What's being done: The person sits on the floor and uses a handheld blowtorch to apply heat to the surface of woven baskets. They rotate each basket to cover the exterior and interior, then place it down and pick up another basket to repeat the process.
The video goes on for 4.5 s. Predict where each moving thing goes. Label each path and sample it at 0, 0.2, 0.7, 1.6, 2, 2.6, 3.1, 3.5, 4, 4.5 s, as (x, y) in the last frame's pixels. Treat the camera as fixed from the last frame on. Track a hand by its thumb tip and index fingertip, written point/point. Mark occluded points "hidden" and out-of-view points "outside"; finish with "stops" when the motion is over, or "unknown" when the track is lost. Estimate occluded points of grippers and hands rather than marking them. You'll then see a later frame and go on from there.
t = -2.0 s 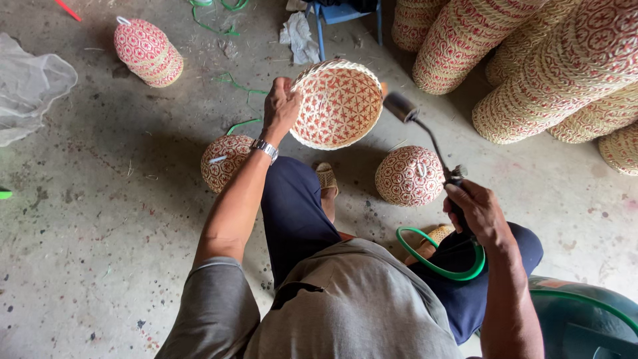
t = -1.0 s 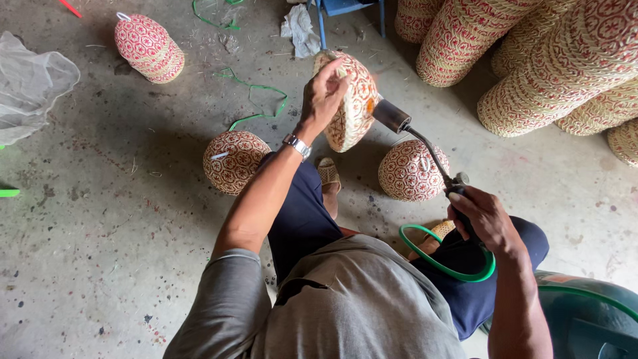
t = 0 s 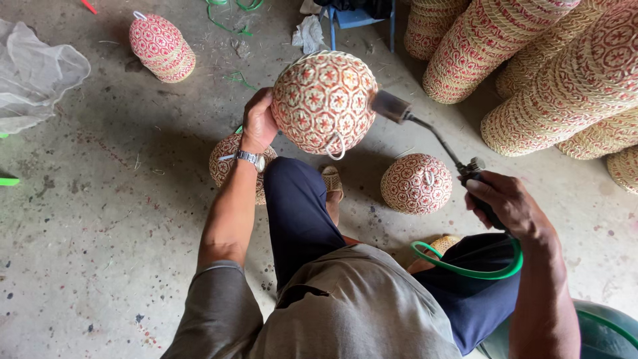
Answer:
blowtorch with green hose: (458, 164) (457, 165) (476, 157) (465, 166) (440, 175) (454, 170) (423, 182) (457, 144) (427, 175) (498, 152)
red-patterned woven basket with loop: (325, 103) (324, 95) (328, 108) (316, 92) (325, 89) (326, 79) (332, 95) (340, 103) (325, 94) (236, 113)
left hand: (269, 92)/(279, 88) (267, 96)/(278, 89) (273, 92)/(282, 89) (260, 94)/(274, 85) (281, 111)/(292, 99) (275, 92)/(285, 89) (300, 103)/(305, 95) (306, 101)/(315, 102) (289, 109)/(296, 101) (204, 144)/(207, 131)
right hand: (470, 183)/(470, 204) (474, 184)/(467, 194) (487, 177)/(483, 192) (479, 180)/(474, 196) (456, 191)/(455, 210) (463, 185)/(460, 201) (439, 190)/(442, 208) (470, 163)/(473, 183) (438, 192)/(443, 211) (494, 182)/(490, 194)

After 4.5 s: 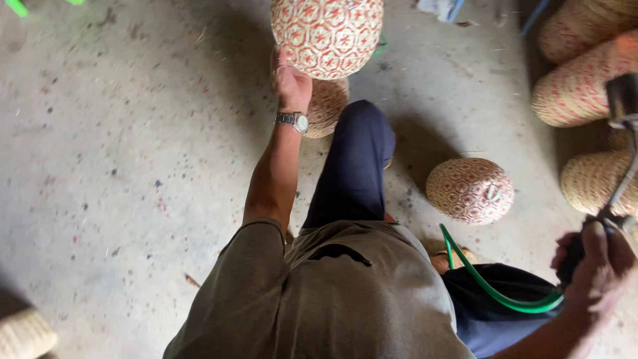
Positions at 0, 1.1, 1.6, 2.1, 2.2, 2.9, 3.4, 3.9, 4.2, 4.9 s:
blowtorch with green hose: (613, 199) (571, 203) (581, 205) (575, 218) (574, 218) (565, 224) (558, 202) (571, 213) (565, 184) (556, 209)
red-patterned woven basket with loop: (327, 30) (316, 85) stops
red-patterned woven basket with loop: (474, 191) (474, 191) (474, 191) (474, 191) (474, 185) (466, 159) (442, 147) (423, 117) (437, 132) (432, 93)
red-patterned woven basket: hidden hidden hidden hidden hidden hidden (544, 205) (546, 215) (519, 170) (519, 170)
red-patterned woven basket: hidden hidden hidden hidden hidden hidden hidden (528, 164) outside (568, 219)
left hand: (280, 51)/(287, 38) (337, 92)/(306, 57) (343, 86)/(324, 53) (468, 191)/(449, 184) (465, 190)/(455, 187) (422, 126)/(414, 127) (387, 130)/(395, 108) (373, 102)/(377, 82) (387, 99)/(393, 105) (378, 73)/(381, 76)
right hand: (587, 228)/(573, 237) (555, 236)/(548, 236) (566, 228)/(556, 222) (555, 237)/(551, 229) (554, 237)/(551, 230) (534, 235)/(535, 234) (511, 205)/(521, 211) (525, 215)/(534, 223) (513, 191)/(513, 196) (513, 207)/(514, 214)

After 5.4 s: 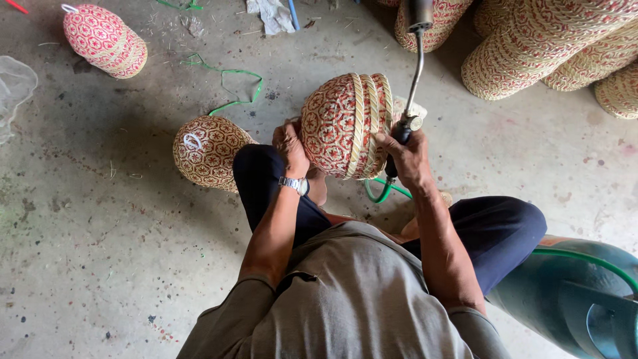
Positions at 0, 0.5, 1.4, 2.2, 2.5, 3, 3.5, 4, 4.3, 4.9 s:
blowtorch with green hose: (410, 105) (454, 117) (411, 133) (419, 127) (421, 130) (407, 143) (410, 119) (409, 133) (429, 94) (434, 76)
red-patterned woven basket with loop: (333, 126) (294, 84) (284, 79) (292, 94) (291, 98) (290, 77) (304, 68) (310, 72) (341, 87) (368, 133)
red-patterned woven basket: (380, 125) (405, 155) (406, 182) stops
left hand: (297, 132)/(289, 121) (261, 111)/(269, 105) (243, 71)/(247, 66) (247, 67)/(247, 82) (244, 69)/(248, 81) (242, 70)/(248, 81) (268, 74)/(269, 72) (271, 90)/(282, 79) (303, 115)/(318, 102) (316, 134)/(323, 121)
right hand: (380, 134)/(388, 141) (427, 141)/(433, 140) (419, 152)/(422, 172) (432, 145)/(436, 170) (434, 147)/(438, 170) (428, 158)/(433, 178) (423, 140)/(427, 156) (420, 149)/(426, 169) (404, 128)/(416, 136) (428, 107)/(442, 108)

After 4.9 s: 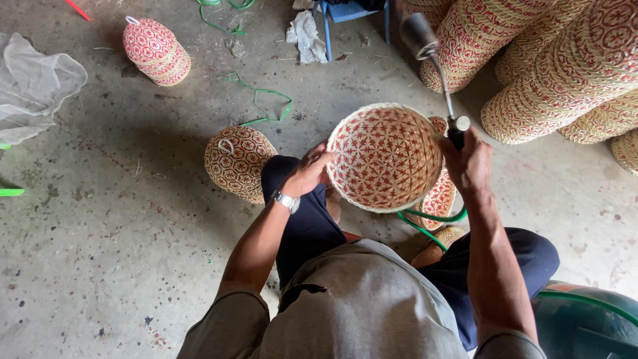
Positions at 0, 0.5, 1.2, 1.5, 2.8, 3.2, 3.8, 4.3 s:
blowtorch with green hose: (451, 112) (386, 159) (407, 177) (408, 155) (437, 156) (439, 157) (444, 153) (454, 163)
red-patterned woven basket with loop: (384, 158) (364, 115) (330, 92) (334, 99) (331, 93) (333, 89) (342, 105) (333, 95)
left hand: (335, 153)/(342, 142) (340, 158)/(328, 139) (328, 145)/(298, 128) (328, 149)/(301, 133) (296, 124)/(287, 112) (290, 107)/(285, 100) (307, 91)/(301, 83) (322, 70)/(322, 54)
right hand: (443, 139)/(456, 142) (393, 186)/(403, 186) (415, 198)/(421, 209) (410, 174)/(416, 188) (442, 176)/(446, 198) (441, 177)/(443, 197) (449, 169)/(453, 192) (463, 188)/(462, 208)

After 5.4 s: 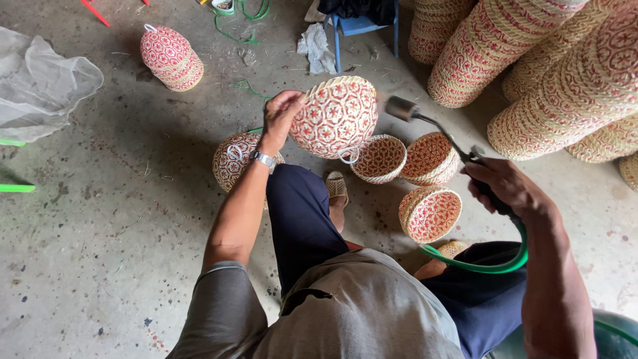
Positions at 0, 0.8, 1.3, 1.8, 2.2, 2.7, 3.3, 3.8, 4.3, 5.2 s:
blowtorch with green hose: (461, 152) (461, 93) (473, 110) (486, 128) (497, 143) (432, 148) (422, 156) (427, 147) (425, 119) (446, 143)
red-patterned woven basket with loop: (334, 118) (308, 92) (310, 89) (313, 82) (285, 78) (293, 89) (286, 71) (288, 77) (311, 92) (237, 118)
left hand: (301, 99)/(304, 98) (261, 108)/(267, 104) (264, 106)/(272, 98) (267, 103)/(276, 97) (239, 106)/(247, 101) (232, 106)/(246, 92) (233, 98)/(246, 83) (224, 85)/(237, 73) (277, 103)/(284, 98) (207, 158)/(204, 150)
right hand: (468, 168)/(464, 181) (442, 156)/(449, 169) unknown

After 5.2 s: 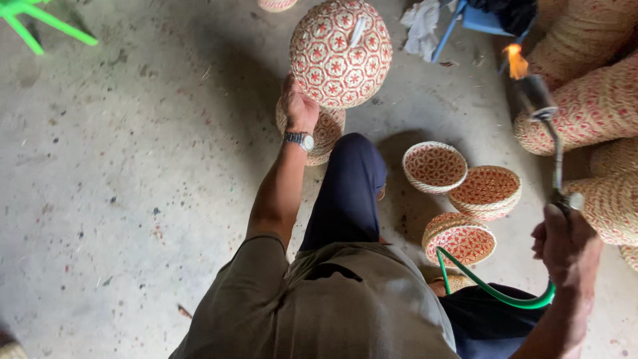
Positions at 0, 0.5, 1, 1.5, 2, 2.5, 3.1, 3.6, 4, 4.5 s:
blowtorch with green hose: (557, 184) (539, 189) (540, 190) (536, 202) (535, 212) (529, 214) (507, 201) (521, 208) (543, 222) (551, 225)
red-patterned woven basket with loop: (341, 54) (311, 93) (319, 99) stops
red-patterned woven basket: (435, 167) (435, 167) (435, 167) (435, 167) (435, 167) (432, 149) (443, 111) (469, 90) (480, 107) (470, 124)
left hand: (294, 79)/(295, 69) (275, 108)/(280, 103) (330, 104)/(297, 77) (350, 99)/(326, 66) (422, 163)/(402, 167) (419, 166)/(418, 169) (420, 133)/(413, 133) (426, 117)/(423, 109) (430, 123)/(426, 110) (423, 126)/(415, 121)
right hand: (549, 209)/(540, 227) (535, 216)/(526, 231) (534, 219)/(525, 233) (530, 222)/(520, 235) (519, 226)/(513, 240) (514, 227)/(509, 238) (505, 222)/(499, 230) (514, 231)/(509, 238) (529, 241)/(522, 249) (540, 247)/(529, 258)

